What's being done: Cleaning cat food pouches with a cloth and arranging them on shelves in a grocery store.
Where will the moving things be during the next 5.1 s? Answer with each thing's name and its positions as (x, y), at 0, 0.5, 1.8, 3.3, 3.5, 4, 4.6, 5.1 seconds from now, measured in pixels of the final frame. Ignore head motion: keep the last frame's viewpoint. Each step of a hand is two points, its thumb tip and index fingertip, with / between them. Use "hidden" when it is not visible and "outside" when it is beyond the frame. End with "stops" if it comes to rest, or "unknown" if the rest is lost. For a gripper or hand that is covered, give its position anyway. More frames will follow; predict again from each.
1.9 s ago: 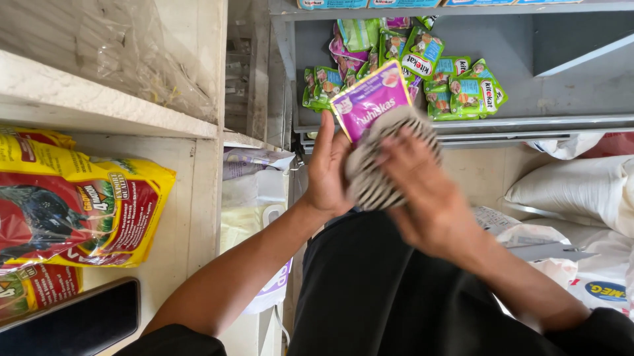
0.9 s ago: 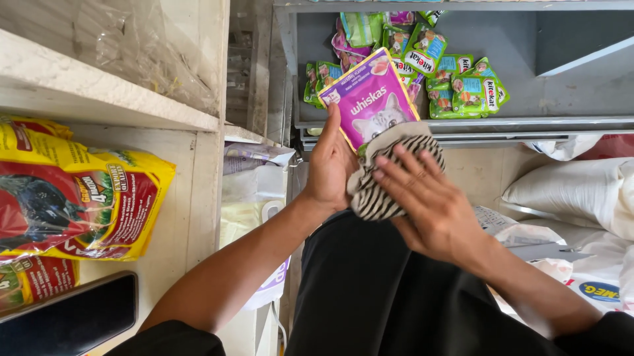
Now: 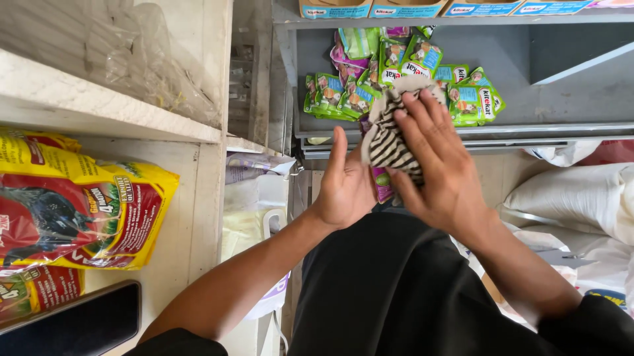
purple Whiskas pouch: (384, 158) hidden (400, 152) (401, 123) (403, 119) (397, 124) (390, 129) (381, 130)
black-and-white striped cloth: (398, 133) (385, 149) (453, 149) (392, 161) (399, 154) (404, 138) (409, 149) (403, 140)
left hand: (338, 130)/(402, 122) (335, 130)/(396, 121) (376, 133)/(389, 107) (336, 131)/(403, 122) (338, 132)/(400, 126) (330, 134)/(398, 123) (330, 128)/(397, 122) (344, 132)/(404, 125)
right hand: (385, 179)/(390, 121) (382, 190)/(375, 137) (420, 166)/(431, 151) (388, 196)/(382, 146) (388, 197)/(385, 138) (389, 187)/(386, 129) (399, 199)/(392, 145) (398, 190)/(389, 137)

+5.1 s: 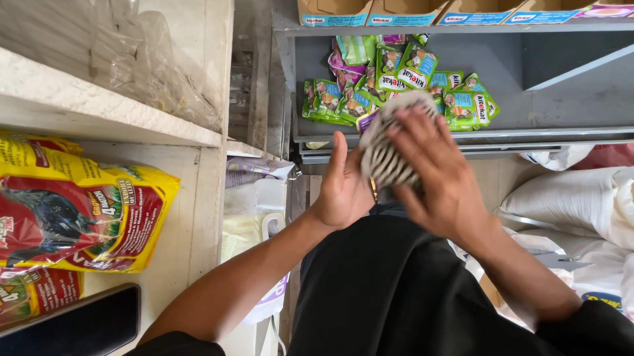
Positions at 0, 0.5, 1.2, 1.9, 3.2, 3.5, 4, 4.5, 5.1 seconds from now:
purple Whiskas pouch: (376, 133) (396, 124) (388, 131) (387, 125) (354, 116) (350, 117) (353, 113) (356, 119) (388, 127)
black-and-white striped cloth: (398, 143) (392, 158) (401, 149) (395, 175) (402, 153) (400, 154) (381, 175) (384, 181) (389, 171)
left hand: (340, 135)/(399, 129) (339, 136)/(397, 126) (334, 132)/(398, 122) (335, 127)/(395, 119) (314, 111)/(358, 94) (304, 114)/(356, 95) (305, 116)/(345, 96) (309, 118)/(352, 100) (332, 124)/(397, 125)
right hand: (394, 193)/(384, 140) (392, 203)/(380, 149) (395, 198)/(389, 144) (399, 212)/(380, 164) (405, 201)/(390, 151) (400, 202)/(385, 150) (389, 216)/(370, 166) (393, 218)/(371, 170) (396, 207)/(375, 166)

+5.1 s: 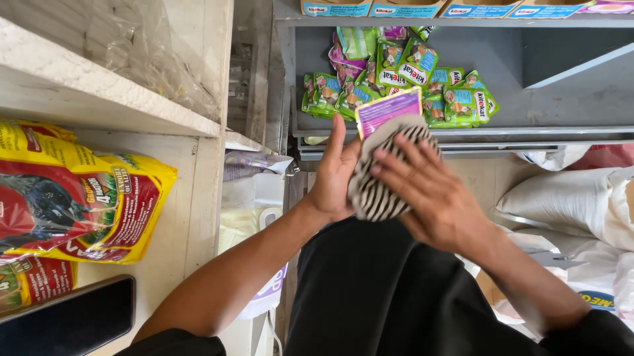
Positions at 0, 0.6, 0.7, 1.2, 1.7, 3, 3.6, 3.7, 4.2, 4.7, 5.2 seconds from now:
purple Whiskas pouch: (391, 124) (424, 103) (379, 166) (399, 110) (389, 125) (630, 124) outside outside outside outside outside
black-and-white striped cloth: (391, 168) (394, 159) (406, 131) (392, 155) (408, 146) (628, 158) outside outside outside outside outside
left hand: (334, 120)/(400, 122) (345, 124)/(410, 126) (341, 123)/(408, 123) (335, 116)/(400, 116) (349, 129)/(420, 122) (564, 119)/(611, 122) outside outside outside outside outside
right hand: (398, 205)/(378, 163) (391, 200)/(379, 147) (395, 182)/(392, 125) (382, 199)/(375, 145) (375, 185)/(405, 113) (598, 202)/(620, 154) outside outside outside outside outside

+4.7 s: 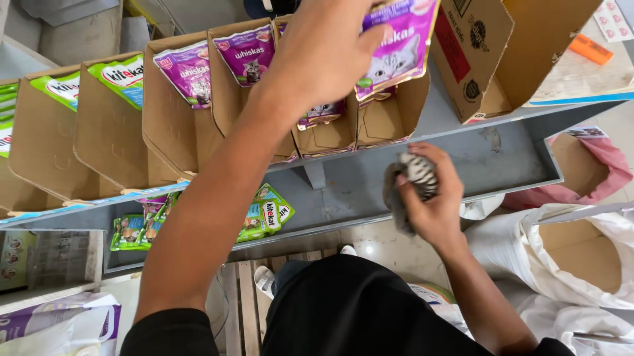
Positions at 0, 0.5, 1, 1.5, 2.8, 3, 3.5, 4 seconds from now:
purple Whiskas pouch: (394, 44) (394, 44) (397, 77) (374, 77) (381, 63) (377, 79) hidden hidden
black-and-white striped cloth: (413, 186) (373, 158) (376, 156) (375, 169) (361, 155) (359, 152) (382, 175) (396, 224)
green Kitekat pouch: (260, 218) (260, 218) (260, 218) (260, 218) (260, 218) (260, 218) (269, 214) (277, 211)
left hand: (381, 38)/(381, 21) (374, 33)/(382, 23) (388, 47)/(389, 45) (394, 118)/(397, 119) (405, 109)/(402, 109) (423, 135)/(419, 114) (271, 213)/(273, 203) (270, 227)/(256, 201)
right hand: (405, 183)/(413, 151) (376, 171)/(381, 122) (379, 169)/(379, 136) (372, 174)/(375, 156) (367, 171)/(374, 147) (373, 165)/(379, 139) (383, 169)/(382, 146) (400, 220)/(395, 201)

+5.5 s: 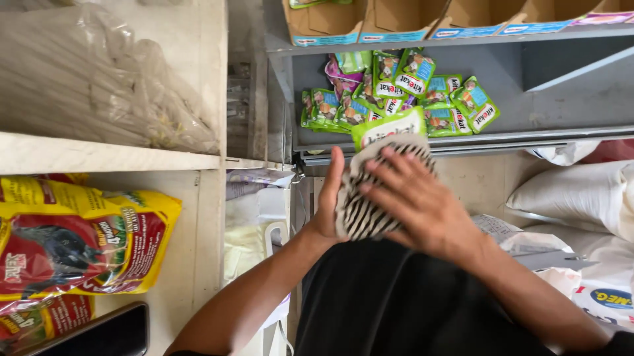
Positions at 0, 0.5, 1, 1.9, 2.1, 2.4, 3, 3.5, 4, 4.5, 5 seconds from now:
black-and-white striped cloth: (381, 186) (397, 162) (405, 153) (396, 157) (399, 148) (402, 146) (401, 153) (407, 145) (389, 175) (394, 184) (408, 161)
green Kitekat pouch: (390, 138) (390, 128) (380, 175) (372, 188) (371, 191) (377, 191) (374, 133) (387, 133) (400, 133) (401, 139) (396, 132)
left hand: (336, 151)/(391, 150) (336, 154)/(397, 145) (339, 155)/(409, 151) (339, 156)/(392, 141) (339, 158)/(393, 139) (338, 157)/(395, 141) (333, 153)/(390, 140) (342, 153)/(404, 147) (331, 154)/(387, 142) (330, 151)/(392, 144) (335, 151)/(398, 143)
right hand: (374, 222)/(374, 173) (381, 207)/(383, 156) (393, 198)/(397, 146) (379, 204)/(381, 148) (383, 198)/(387, 141) (386, 197)/(390, 140) (384, 203)/(387, 148) (388, 195)/(391, 138) (388, 217)/(379, 161) (390, 226)/(387, 171) (396, 210)/(396, 154)

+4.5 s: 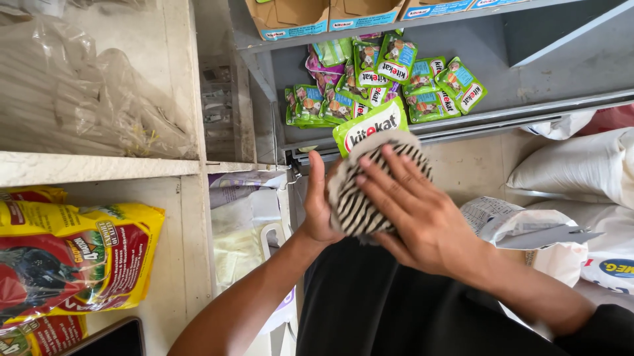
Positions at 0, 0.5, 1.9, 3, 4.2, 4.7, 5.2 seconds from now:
black-and-white striped cloth: (374, 184) (386, 159) (378, 171) (374, 165) (374, 188) (382, 164) (370, 184)
green Kitekat pouch: (373, 138) (368, 131) (369, 132) (366, 130) (365, 134) (356, 133) (356, 131)
left hand: (309, 156)/(370, 143) (313, 156)/(375, 142) (312, 154)/(371, 139) (309, 152)/(372, 141) (301, 150)/(365, 131) (298, 148)/(363, 131) (299, 145)/(358, 128)
right hand: (375, 226)/(365, 171) (380, 209)/(372, 154) (372, 217)/(361, 162) (373, 210)/(360, 156) (378, 230)/(358, 182) (381, 212)/(366, 166) (381, 221)/(359, 178)

